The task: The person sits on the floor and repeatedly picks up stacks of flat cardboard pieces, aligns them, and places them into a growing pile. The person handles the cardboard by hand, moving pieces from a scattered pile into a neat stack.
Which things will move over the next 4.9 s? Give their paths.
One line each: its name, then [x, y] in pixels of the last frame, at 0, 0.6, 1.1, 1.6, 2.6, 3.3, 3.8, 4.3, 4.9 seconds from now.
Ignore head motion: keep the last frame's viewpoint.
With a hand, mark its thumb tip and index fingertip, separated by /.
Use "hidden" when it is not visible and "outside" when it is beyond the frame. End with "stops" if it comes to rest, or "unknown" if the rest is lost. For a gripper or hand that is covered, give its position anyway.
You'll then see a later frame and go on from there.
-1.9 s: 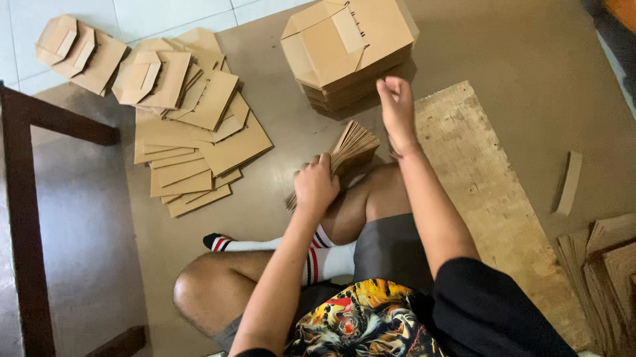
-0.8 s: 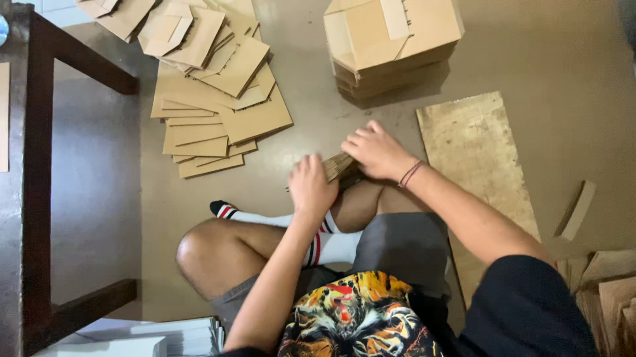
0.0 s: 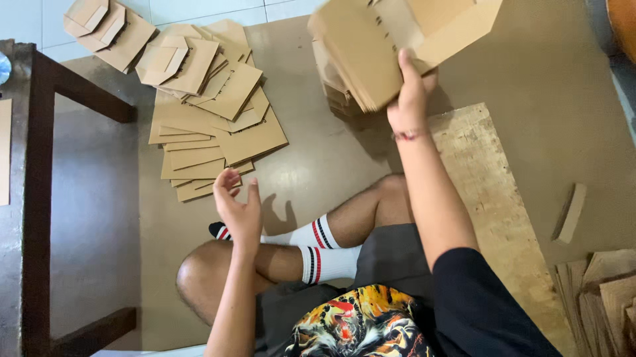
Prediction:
bundle of flat brown cardboard pieces: [396, 45] [391, 35] [391, 35] [391, 34] [384, 30] stops
thick bundle of flat brown cardboard pieces: [209, 84] [209, 84] [209, 84] [209, 84] [209, 86] [208, 90] [221, 112] [236, 131] [242, 143]
thin bundle of flat brown cardboard pieces: [195, 162] [195, 162] [195, 162] [195, 162] [195, 162] [215, 170] [177, 203] [158, 207] [103, 219]
left hand: [252, 180]/[231, 170] [263, 181]/[250, 173] [267, 180]/[253, 174] [268, 179]/[255, 174] [179, 132]/[158, 137] [198, 128]/[192, 141] [184, 160]/[173, 153] [175, 186]/[169, 172] [181, 149]/[175, 144]
right hand: [401, 52]/[410, 57] [387, 50]/[399, 66] [408, 78]/[386, 100] [403, 54]/[374, 68] [265, 130]/[273, 125] [261, 150]/[262, 143] [276, 185]/[277, 181] [268, 121]/[285, 106] [266, 140]/[282, 120]

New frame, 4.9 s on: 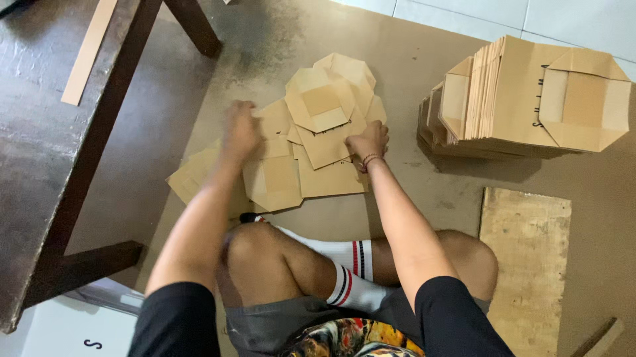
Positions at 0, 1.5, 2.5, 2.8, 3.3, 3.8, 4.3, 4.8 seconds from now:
thick bundle of flat brown cardboard pieces: [323, 134] [362, 183] [293, 143] [344, 147] [315, 132] [310, 143] [316, 145] [317, 132]
left hand: [259, 112]/[254, 104] [348, 168]/[349, 138] [233, 142]/[235, 138] [297, 143]/[293, 128] [260, 121]/[252, 99] [256, 137]/[254, 128] [274, 156]/[263, 133] [228, 137]/[220, 121]
right hand: [346, 141]/[370, 127] [386, 195]/[407, 179] [365, 156]/[381, 146] [401, 192]/[409, 186] [374, 168]/[378, 168] [363, 159]/[364, 151] [357, 151]/[361, 150] [390, 168]/[402, 159]

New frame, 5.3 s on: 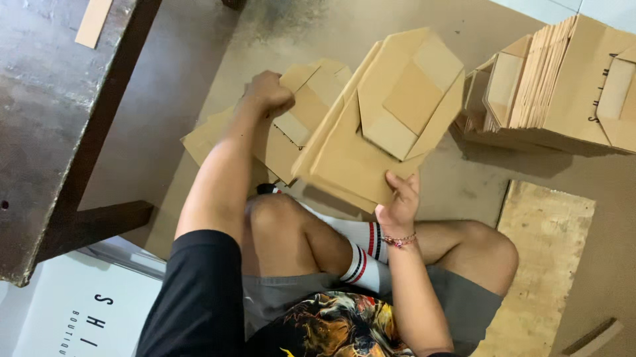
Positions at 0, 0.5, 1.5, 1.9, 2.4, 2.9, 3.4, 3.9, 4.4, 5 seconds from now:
thick bundle of flat brown cardboard pieces: [373, 124] [331, 128] [360, 127] [421, 166] [409, 182] [418, 186] [448, 212] [446, 183] [609, 129] [564, 97]
left hand: [283, 104]/[286, 95] [342, 93]/[318, 108] [346, 141]/[331, 106] [409, 189]/[399, 138] [399, 197]/[383, 155] [409, 200]/[396, 170] [415, 222]/[443, 215] [389, 201]/[381, 184] [486, 181]/[469, 142] [386, 166]/[380, 155]
right hand: [375, 196]/[392, 175] [325, 161]/[333, 155] [374, 151]/[394, 129] [428, 200]/[467, 159] [424, 198]/[453, 177] [436, 201]/[457, 188] [449, 227]/[472, 210] [438, 237]/[448, 219] outside [605, 103]/[594, 103]

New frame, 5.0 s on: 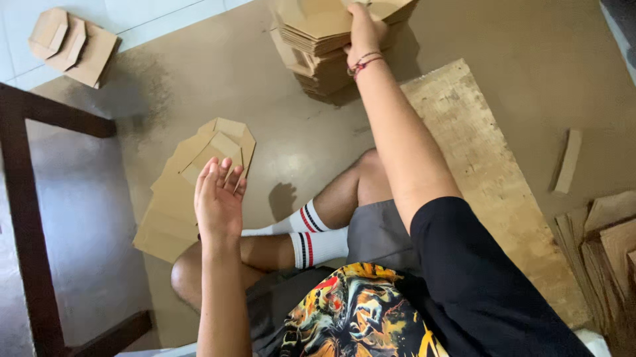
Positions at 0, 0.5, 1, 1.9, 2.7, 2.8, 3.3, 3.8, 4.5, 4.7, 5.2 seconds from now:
thick bundle of flat brown cardboard pieces: [338, 20] [352, 6] outside outside outside outside outside outside hidden hidden hidden
thin bundle of flat brown cardboard pieces: [189, 188] [189, 188] [199, 179] [190, 175] [223, 171] [220, 172] [241, 167] [237, 165] outside outside outside
left hand: [211, 166]/[214, 160] [155, 166]/[158, 164] [156, 182]/[144, 180] [166, 190]/[153, 191] [207, 174]/[181, 151] [203, 179]/[183, 158] [222, 186]/[199, 160] [211, 173]/[205, 161] [117, 236]/[117, 239] [167, 287]/[172, 296] [204, 298]/[210, 298]
right hand: [349, 6]/[352, 9] [353, 23]/outside [249, 180]/[260, 167] [220, 193]/[227, 187] [220, 168]/[234, 110] [226, 167]/[238, 109] [250, 173]/[252, 142] [264, 172]/[266, 139] outside outside [382, 53]/[380, 39]

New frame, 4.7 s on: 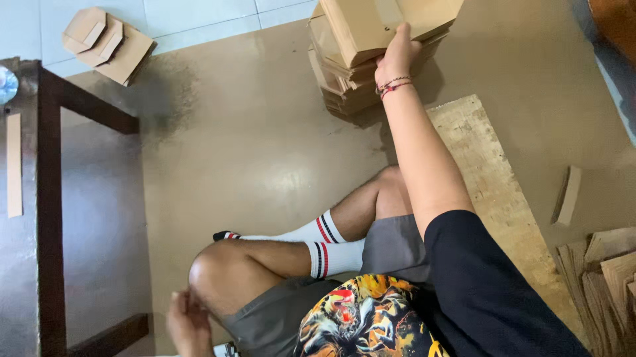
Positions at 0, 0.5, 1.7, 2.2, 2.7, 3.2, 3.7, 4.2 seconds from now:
small stack of flat brown cardboard pieces: [107, 45] [107, 45] [107, 45] [85, 37] [160, 104] [220, 147] [235, 137] [228, 148]
left hand: [179, 291]/[183, 301] [213, 306]/[218, 306] [255, 300]/[232, 310] unknown
right hand: [401, 29]/[400, 33] [426, 86]/[420, 73] [179, 116]/[177, 110] [124, 77]/[110, 53] [197, 144]/[202, 132] [261, 174]/[270, 159] [274, 124]/[280, 120] [255, 161]/[264, 145]

